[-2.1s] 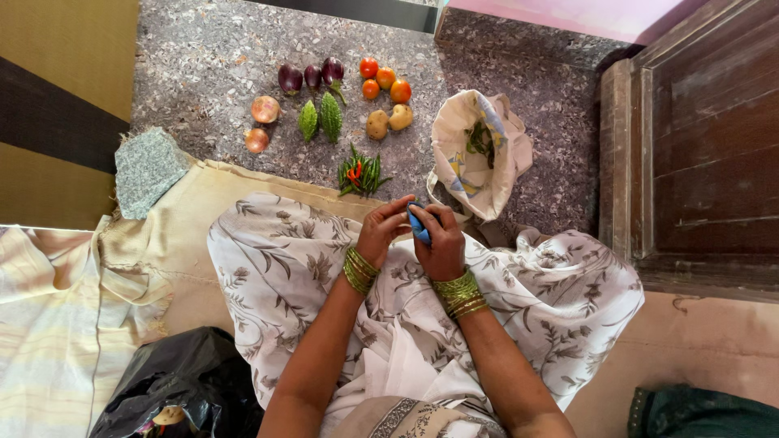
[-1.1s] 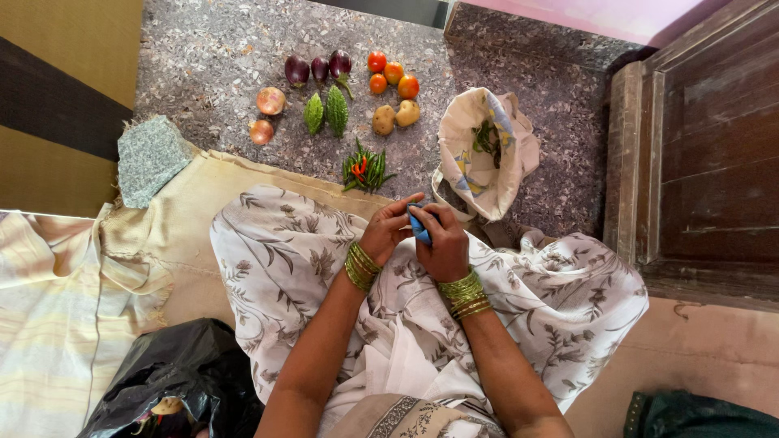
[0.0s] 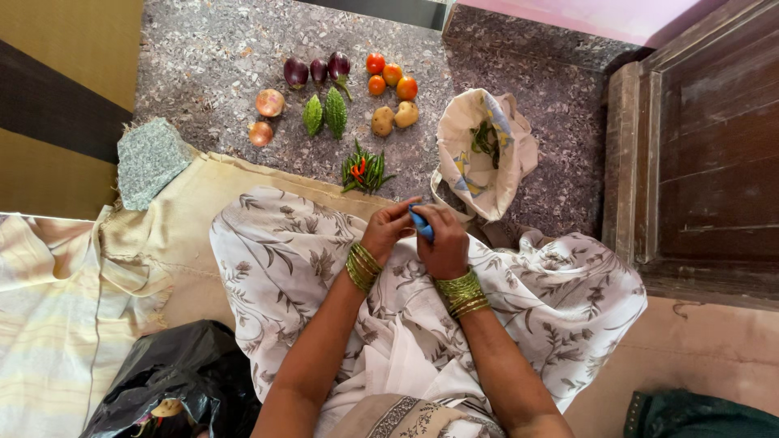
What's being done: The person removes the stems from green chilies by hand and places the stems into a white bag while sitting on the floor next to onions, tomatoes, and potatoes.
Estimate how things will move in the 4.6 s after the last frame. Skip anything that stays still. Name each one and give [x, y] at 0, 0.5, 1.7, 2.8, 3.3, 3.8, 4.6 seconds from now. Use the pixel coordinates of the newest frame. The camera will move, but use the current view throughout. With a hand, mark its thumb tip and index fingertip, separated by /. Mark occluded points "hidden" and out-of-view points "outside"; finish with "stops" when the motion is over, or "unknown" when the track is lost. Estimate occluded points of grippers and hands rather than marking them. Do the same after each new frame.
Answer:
blue checked cloth: [421, 223] [416, 226] [424, 219] [412, 208] [417, 213] [422, 219] [403, 226]
green chili: [409, 209] [408, 201] [388, 190] hidden hidden hidden hidden
left hand: [408, 214]/[413, 198] [406, 210]/[409, 193] [398, 194]/[397, 184] [494, 139]/[488, 139] [493, 136]/[490, 132] [384, 197]/[387, 188] [392, 209]/[395, 198]
right hand: [420, 226]/[419, 205] [416, 230]/[413, 211] [423, 223]/[421, 204] [419, 239]/[421, 229] [408, 233]/[414, 227] [415, 221]/[415, 207] [403, 230]/[401, 212]

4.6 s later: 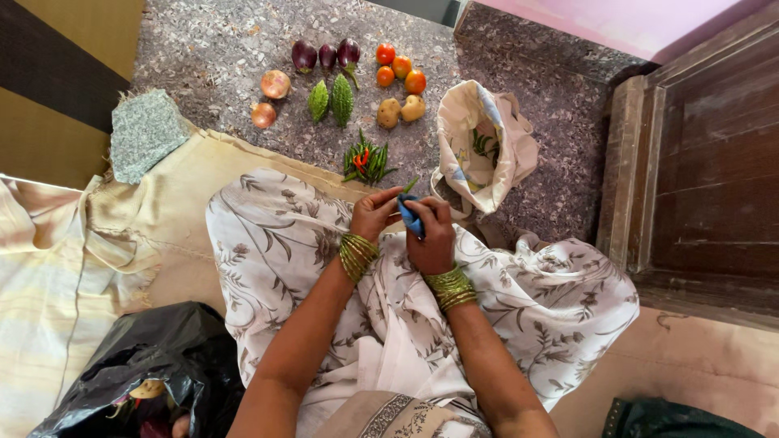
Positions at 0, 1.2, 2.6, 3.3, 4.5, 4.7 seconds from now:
blue checked cloth: [410, 215] [421, 209] [431, 216] [436, 213] [421, 213] [418, 213]
green chili: [407, 190] [413, 194] [426, 197] [426, 206] [416, 195] [417, 193]
left hand: [396, 199]/[400, 189] [404, 201]/[408, 193] [414, 208]/[420, 202] [420, 214]/[424, 206] [408, 205]/[409, 201] [404, 204]/[406, 201]
right hand: [409, 220]/[410, 201] [420, 214]/[421, 191] [433, 199]/[431, 197] [438, 197]/[443, 192] [419, 215]/[419, 194] [416, 219]/[416, 196]

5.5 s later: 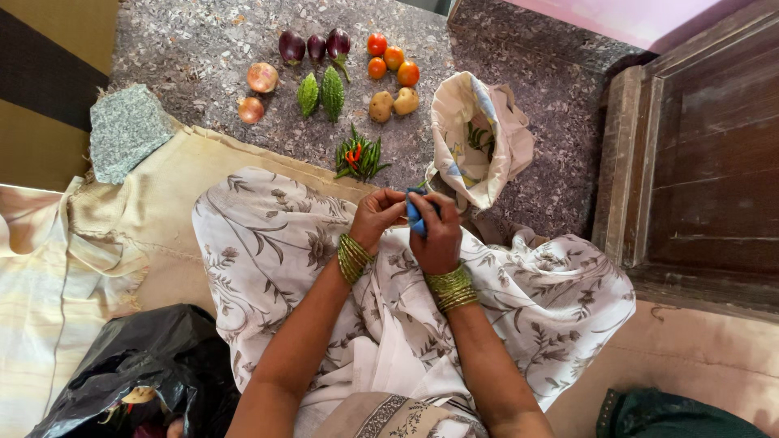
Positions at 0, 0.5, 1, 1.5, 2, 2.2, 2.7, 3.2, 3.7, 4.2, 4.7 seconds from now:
blue checked cloth: [415, 212] [413, 214] [415, 213] [428, 209] [429, 206] [432, 205] [424, 215] [424, 214] [423, 214] [448, 198] [520, 190]
green chili: [405, 198] [395, 190] [386, 182] [377, 174] [357, 159] hidden hidden hidden hidden hidden hidden
green chili: hidden hidden hidden hidden hidden hidden hidden hidden [461, 142] [392, 170] [435, 151]
left hand: [403, 203]/[405, 199] [407, 207]/[406, 201] [408, 209]/[407, 205] [376, 180]/[373, 177] [364, 160]/[352, 157] [362, 165]/[343, 162] [470, 148]/[467, 145] [475, 142]/[473, 143] [454, 151]/[452, 143] [387, 181]/[389, 169] [432, 160]/[434, 152]
right hand: [417, 220]/[415, 193] [414, 224]/[412, 196] [416, 224]/[414, 195] [425, 214]/[427, 189] [425, 211]/[429, 185] [428, 210]/[431, 183] [420, 216]/[425, 196] [415, 217]/[428, 192] [419, 215]/[422, 199] [441, 200]/[448, 177] [515, 192]/[525, 177]

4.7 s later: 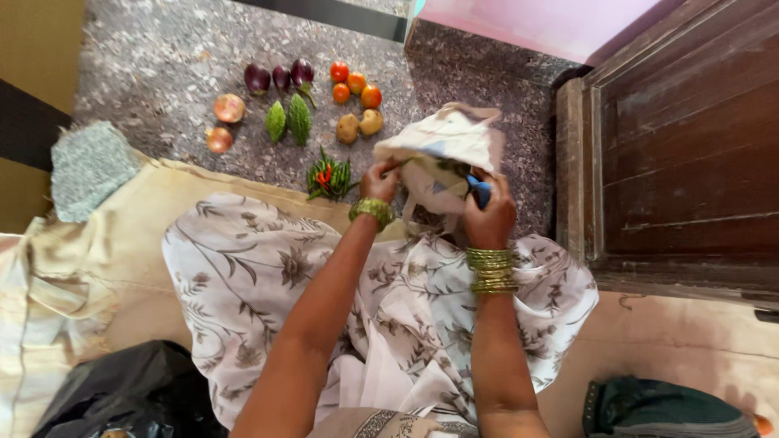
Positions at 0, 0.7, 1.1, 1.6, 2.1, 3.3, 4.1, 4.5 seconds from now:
blue checked cloth: [480, 191] [492, 200] [497, 210] [422, 203] [406, 196] [387, 215] [411, 218] [403, 214]
white cloth bag: [443, 161] [453, 159] [466, 164] [460, 148] stops
green chili: [399, 162] [407, 202] [434, 153] [389, 192] [389, 198] [389, 197] [397, 206] [387, 201]
left hand: [398, 170]/[399, 163] [396, 207]/[399, 199] [424, 161]/[424, 154] [382, 203]/[384, 194] [380, 207]/[383, 199] [376, 208]/[380, 203] [392, 214]/[393, 206] [379, 207]/[380, 204]
right hand: [475, 194]/[482, 179] [487, 193]/[497, 172] [498, 204]/[508, 182] [420, 212]/[424, 189] [407, 209]/[408, 183] [389, 227]/[387, 205] [409, 203]/[409, 203] [399, 218]/[402, 195]

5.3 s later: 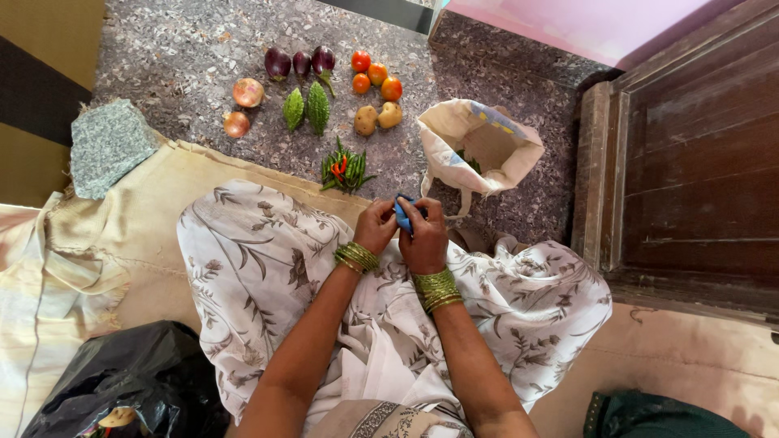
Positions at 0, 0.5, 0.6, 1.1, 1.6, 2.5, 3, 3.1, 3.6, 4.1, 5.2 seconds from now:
blue checked cloth: [403, 214] [402, 215] [405, 214] [410, 213] [409, 208] [416, 205] [410, 208] [420, 203] [414, 207] [411, 206] [406, 208]
green chili: hidden hidden hidden [400, 210] [401, 206] [405, 205] [405, 200] [404, 199] hidden hidden [342, 167]
left hand: [399, 213]/[400, 200] [392, 208]/[397, 196] [395, 209]/[400, 198] [397, 212]/[401, 204] [395, 211]/[397, 202] [399, 211]/[402, 203] [395, 205]/[397, 194] [397, 206]/[400, 196] [397, 206]/[401, 195] [395, 206]/[401, 199] [349, 170]/[338, 159]
right hand: [405, 222]/[402, 196] [402, 226]/[399, 201] [406, 221]/[405, 198] [411, 218]/[410, 196] [411, 214]/[412, 191] [418, 215]/[417, 191] [416, 226]/[411, 193] [422, 219]/[422, 187] [417, 221]/[416, 190] [412, 218]/[412, 191] [408, 220]/[407, 194]

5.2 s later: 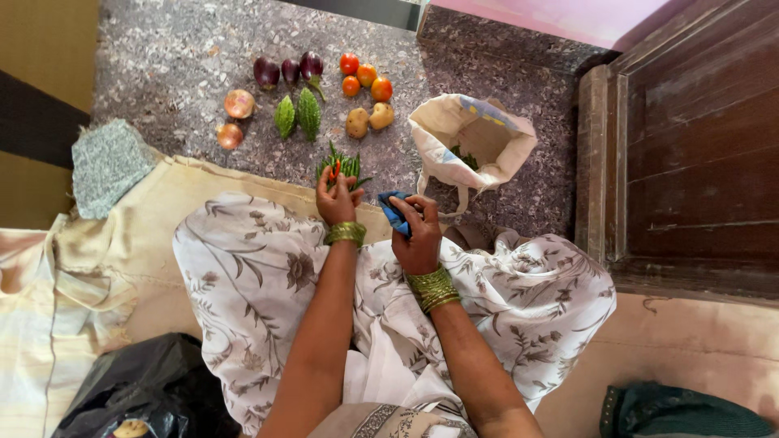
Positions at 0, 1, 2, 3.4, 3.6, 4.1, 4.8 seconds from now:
blue checked cloth: [396, 211] [517, 219] [492, 207] [374, 224] [384, 220] [381, 220] [390, 216]
green chili: hidden hidden [429, 162] [388, 197] stops
left hand: [342, 176]/[331, 167] [453, 179]/[454, 176] [425, 173]/[431, 161] [373, 210]/[378, 203] [379, 213]/[384, 203] [380, 216]/[384, 203] [371, 205]/[384, 198]
right hand: [398, 223]/[394, 196] [530, 214]/[532, 212] [498, 200]/[507, 198] [381, 238]/[368, 209] [388, 231]/[381, 204] [389, 233]/[378, 202] [395, 222]/[389, 195]

